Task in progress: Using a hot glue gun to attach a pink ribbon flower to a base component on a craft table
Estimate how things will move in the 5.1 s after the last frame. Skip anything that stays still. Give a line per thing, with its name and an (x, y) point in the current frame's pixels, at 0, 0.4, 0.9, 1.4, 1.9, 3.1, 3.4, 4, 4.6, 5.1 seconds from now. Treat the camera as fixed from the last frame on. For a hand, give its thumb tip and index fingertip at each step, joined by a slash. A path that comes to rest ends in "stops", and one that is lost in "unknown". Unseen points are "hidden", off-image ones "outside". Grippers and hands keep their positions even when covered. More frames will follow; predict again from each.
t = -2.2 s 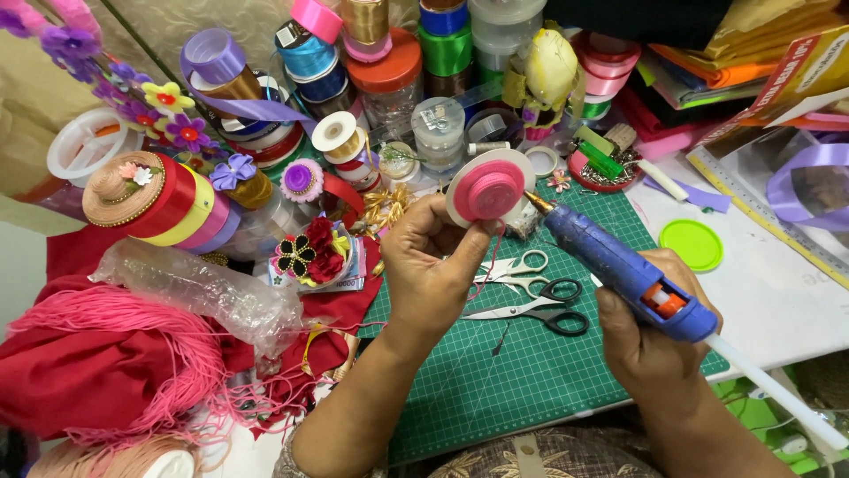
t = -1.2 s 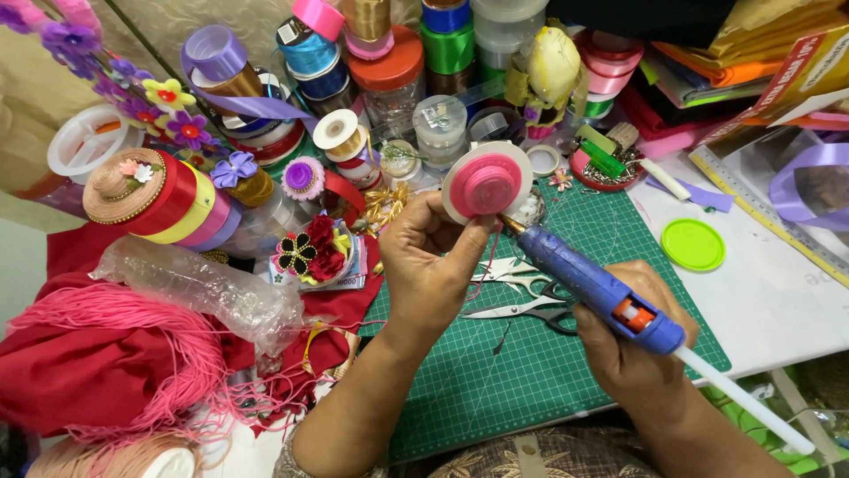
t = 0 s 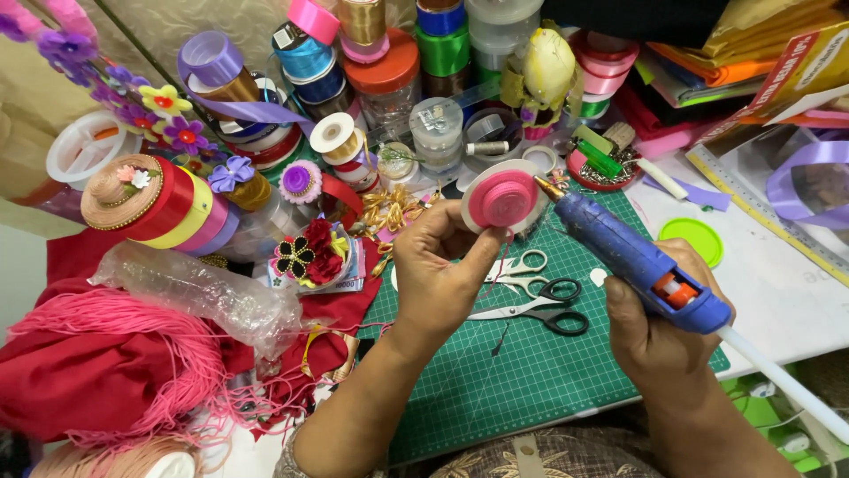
pink cord-wrapped mini hat on white disc: (504, 200) (508, 203) (511, 205) (457, 174) (424, 160) (410, 159) (425, 167) (444, 150) (429, 159) (428, 162)
blue hot glue gun: (634, 256) (634, 256) (635, 255) (652, 258) (566, 208) hidden hidden hidden hidden hidden
thin pink cord strand: (503, 262) (503, 265) (506, 263) (473, 262) (461, 271) (478, 272) (487, 271) (484, 259) stops
left hand: (505, 228)/(496, 221) (509, 229)/(500, 221) (509, 231)/(504, 222) (465, 205)/(453, 198) (433, 193)/(423, 184) (420, 192)/(399, 166) (428, 199)/(411, 171) (455, 198)/(428, 159) (445, 195)/(416, 165) (456, 192)/(418, 158)
right hand: (618, 278)/(632, 264) (617, 277)/(630, 263) (617, 275)/(631, 265) (634, 286)/(633, 274) (568, 226)/(573, 232) (461, 200)/(457, 191) (468, 195)/(469, 188) (478, 172)/(482, 176) (459, 184)/(466, 190) (455, 182)/(463, 193)

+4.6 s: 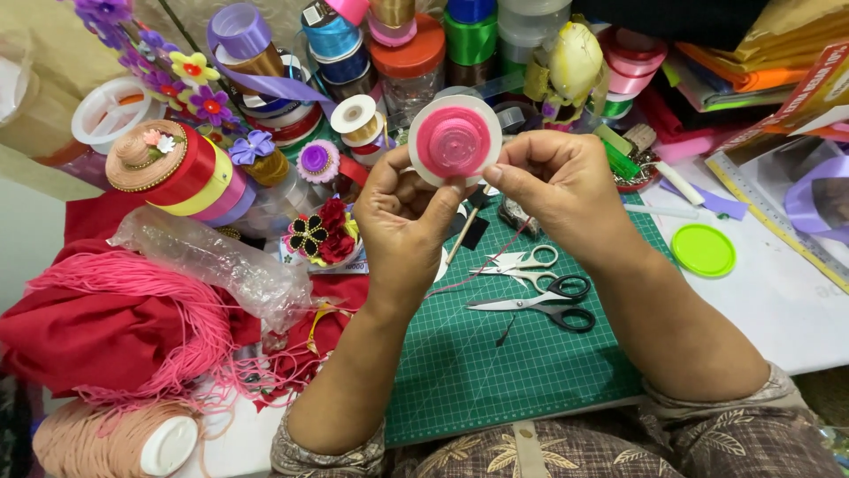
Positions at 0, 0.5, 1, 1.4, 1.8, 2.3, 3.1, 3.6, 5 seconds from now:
pink cord-wrapped mini hat on white disc: (454, 141) (452, 144) (455, 148) (461, 154) (468, 139) (458, 145) (449, 146) (456, 150) (453, 158)
left hand: (467, 177)/(439, 146) (478, 175)/(442, 140) (472, 188)/(423, 129) (474, 191)/(430, 126) (475, 188)/(419, 117) (475, 183)/(410, 123) (472, 183)/(375, 113) (475, 190)/(384, 111) (473, 195)/(384, 107)
right hand: (481, 168)/(488, 175) (478, 166)/(484, 177) (499, 177)/(502, 177) (498, 166)/(504, 171) (501, 156)/(509, 169) (489, 163)/(496, 167) (486, 171)/(493, 177) (491, 159)/(503, 166) (495, 164)/(506, 172)

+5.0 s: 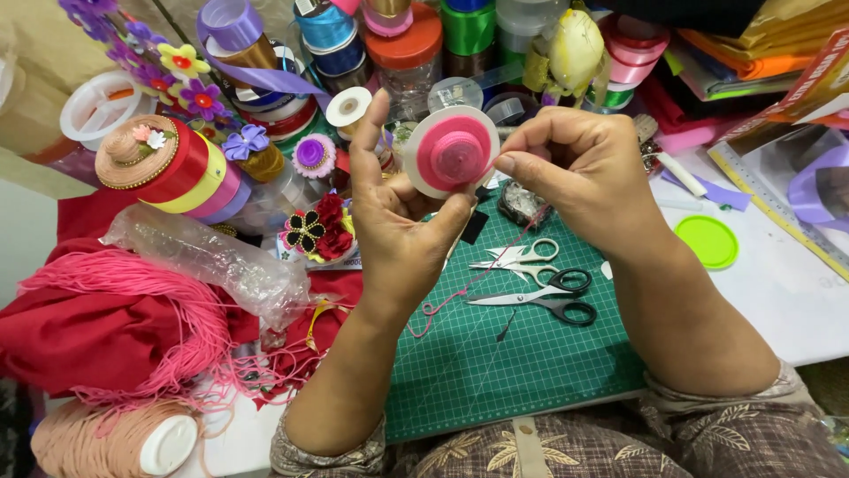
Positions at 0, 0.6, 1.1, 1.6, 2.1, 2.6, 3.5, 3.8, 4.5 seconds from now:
pink cord-wrapped mini hat on white disc: (451, 151) (457, 157) (463, 148) (459, 150) (446, 158) (436, 158) (454, 172) (466, 138) (455, 148)
left hand: (472, 189)/(379, 99) (478, 193)/(397, 99) (486, 192)/(390, 98) (479, 186)/(383, 102) (481, 183)/(399, 106) (471, 183)/(383, 103) (477, 201)/(408, 96) (484, 193)/(390, 98) (484, 188)/(387, 108)
right hand: (495, 157)/(506, 164) (497, 153)/(506, 156) (504, 146)/(512, 154) (498, 150)/(506, 159) (486, 160)/(494, 166) (486, 168)/(488, 172) (493, 171)/(503, 177) (507, 145)/(516, 156) (495, 152)/(503, 161)

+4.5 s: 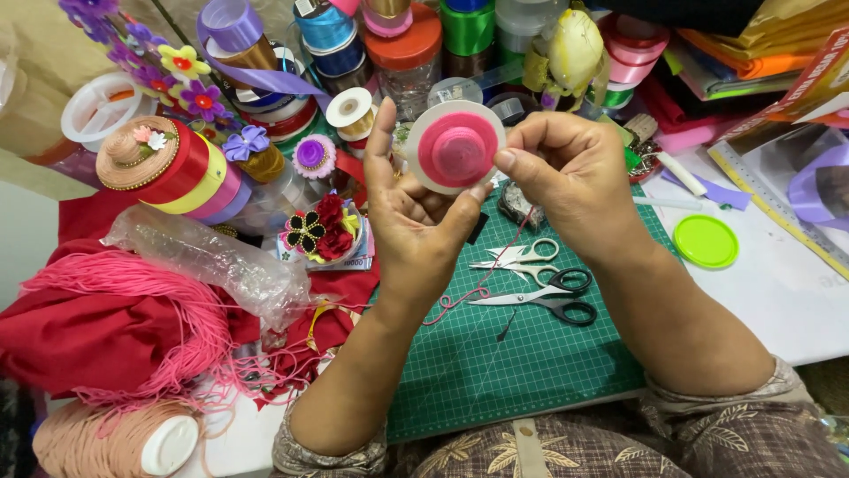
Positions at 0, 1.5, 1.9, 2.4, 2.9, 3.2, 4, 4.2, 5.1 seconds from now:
pink cord-wrapped mini hat on white disc: (455, 147) (459, 125) (462, 133) (457, 146) (468, 147) (471, 150) (448, 128) (410, 156) (449, 205)
blue hot glue gun: hidden hidden hidden hidden hidden hidden (589, 203) (589, 203) (566, 269)
thin pink cord strand: (503, 254) (499, 257) (499, 255) (497, 254) (496, 256) (496, 257) (467, 253) (457, 259) (482, 275)
left hand: (484, 188)/(387, 108) (456, 175)/(417, 125) (452, 181)/(422, 125) (462, 191)/(413, 112) (477, 189)/(396, 98) (478, 195)/(404, 101) (451, 170)/(379, 99) (428, 202)/(332, 122) (457, 233)/(410, 194)
right hand: (495, 151)/(503, 160) (484, 156)/(489, 163) (483, 163)/(501, 180) (480, 174)/(489, 184) (480, 179)/(482, 180) (483, 180)/(478, 176) (569, 339)/(569, 278) (725, 292)/(748, 294) (574, 301)/(576, 273)

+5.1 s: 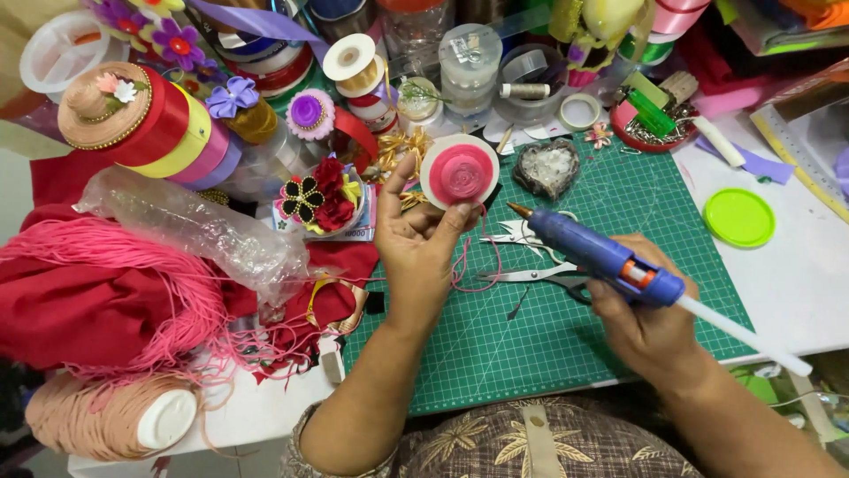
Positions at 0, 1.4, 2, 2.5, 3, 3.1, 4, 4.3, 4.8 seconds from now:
pink cord-wrapped mini hat on white disc: (459, 173) (470, 180) (471, 178) (473, 180) (483, 186) (485, 187) (472, 180) (467, 177) (454, 171)
blue hot glue gun: (600, 254) (571, 259) (585, 247) (590, 247) (607, 234) (608, 232) (579, 259) (584, 260) (605, 165)
left hand: (467, 205)/(414, 159) (477, 212)/(418, 162) (476, 211)/(419, 161) (478, 214)/(420, 161) (487, 220)/(432, 161) (489, 220)/(433, 160) (478, 213)/(420, 160) (472, 210)/(413, 159) (460, 205)/(402, 156)
right hand: (594, 283)/(597, 252) (565, 283)/(576, 266) (578, 270)/(592, 257) (584, 268)/(597, 255) (597, 258)/(614, 247) (597, 254)/(613, 245) (574, 278)/(587, 269) (576, 283)/(587, 268) (607, 189)/(612, 198)

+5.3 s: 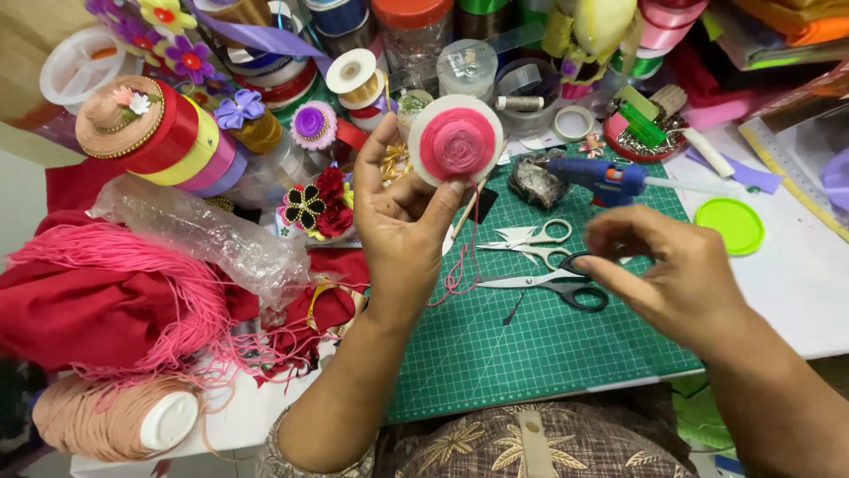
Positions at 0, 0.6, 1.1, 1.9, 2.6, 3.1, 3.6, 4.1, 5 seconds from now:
pink cord-wrapped mini hat on white disc: (455, 142) (484, 74) (514, 98) (525, 77) (529, 77) (510, 80) (521, 91) (516, 90) (518, 98)
thin pink cord strand: (471, 246) (514, 249) (535, 231) (536, 230) (539, 224) (541, 227) (541, 223) stops
left hand: (462, 184)/(391, 121) (482, 123)/(391, 26) (508, 148)/(413, 26) (535, 136)/(432, 44) (537, 141)/(430, 40) (524, 137)/(404, 35) (522, 152)/(423, 28) (542, 143)/(430, 42) (521, 157)/(428, 30)
right hand: (578, 270)/(586, 238) (522, 147)/(526, 140) (545, 139)/(549, 135) (550, 119)/(556, 128) (552, 117)/(560, 128) (541, 143)/(544, 139) (552, 131)/(556, 133) stops

